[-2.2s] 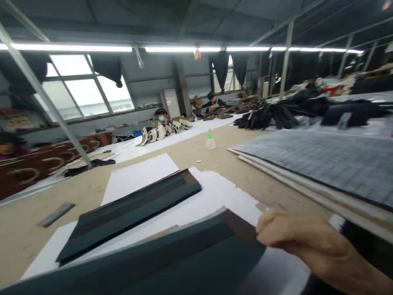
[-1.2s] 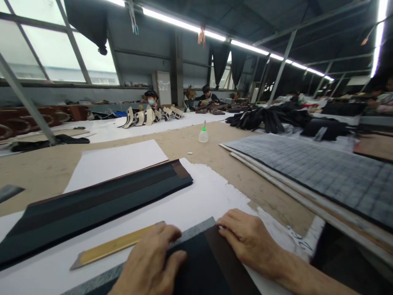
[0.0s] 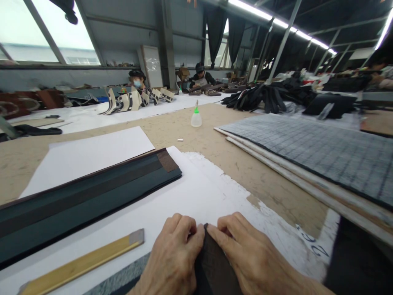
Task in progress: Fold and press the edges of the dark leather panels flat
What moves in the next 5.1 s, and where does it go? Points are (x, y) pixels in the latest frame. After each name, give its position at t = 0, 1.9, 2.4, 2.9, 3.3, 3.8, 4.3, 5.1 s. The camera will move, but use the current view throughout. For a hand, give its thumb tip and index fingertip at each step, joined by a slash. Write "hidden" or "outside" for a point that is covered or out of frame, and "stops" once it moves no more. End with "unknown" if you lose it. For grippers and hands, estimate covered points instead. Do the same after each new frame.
dark leather panel with brown end strip: (206, 279) outside outside outside outside outside outside outside
flat yellow bamboo pressing tool: (86, 262) (86, 262) (68, 265) (158, 241) (220, 225) (212, 221) (211, 223) (191, 232)
left hand: (192, 238)/(207, 229) (195, 253)/(192, 234) unknown
right hand: (229, 243)/(207, 235) (211, 215)/(198, 232) (111, 244)/(102, 245) unknown

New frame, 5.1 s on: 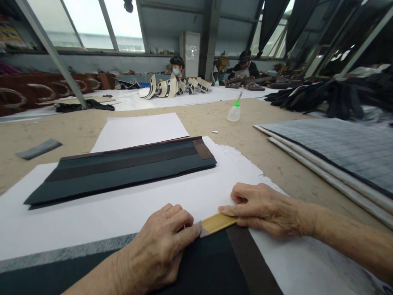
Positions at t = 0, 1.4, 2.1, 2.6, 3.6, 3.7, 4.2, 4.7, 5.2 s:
dark leather panel with brown end strip: (190, 277) (126, 286) (111, 285) (101, 290) outside outside outside outside outside
flat yellow bamboo pressing tool: (228, 220) (193, 224) (175, 226) (148, 231) (109, 237) (104, 238) (83, 243) (53, 251) (32, 257)
left hand: (185, 236)/(203, 233) (125, 242)/(149, 240) (98, 246)/(125, 242) (90, 253)/(115, 249) (36, 262)/(63, 256) (25, 263)/(52, 258) (21, 267)/(49, 265) outside/(13, 269) outside
right hand: (238, 220)/(221, 213) (207, 223)/(191, 218) (193, 225)/(178, 219) (171, 228)/(158, 224) (144, 230)/(127, 227) (141, 230)/(124, 227) (123, 234)/(108, 232) (106, 235)/(88, 231) (92, 237)/(73, 235)

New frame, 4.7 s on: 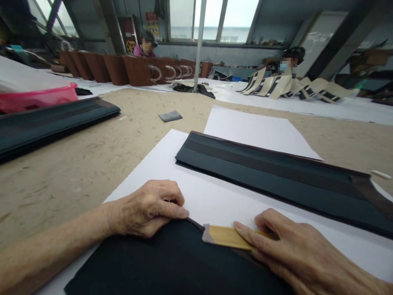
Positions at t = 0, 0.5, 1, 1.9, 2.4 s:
dark leather panel with brown end strip: (200, 272) (188, 264) (176, 256) (156, 239) (154, 227)
flat yellow bamboo pressing tool: (237, 238) (222, 230) (206, 219) (185, 208) (176, 201)
left hand: (174, 208)/(191, 221) (165, 204)/(180, 216) (162, 199)/(171, 210) (142, 188)/(153, 197) (120, 231)/(144, 222)
right hand: (261, 248)/(234, 225) (245, 238)/(221, 219) (225, 225)/(205, 210) (204, 214)/(185, 200) (195, 206)/(180, 194)

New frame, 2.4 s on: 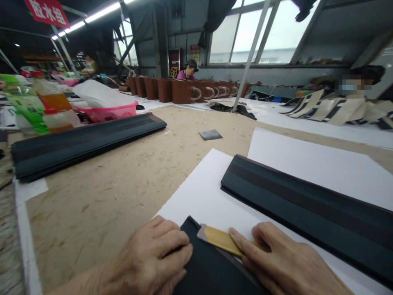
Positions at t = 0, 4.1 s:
dark leather panel with brown end strip: (215, 275) outside
flat yellow bamboo pressing tool: (228, 242) outside
left hand: (182, 268)/(199, 260) (242, 258)/(223, 261)

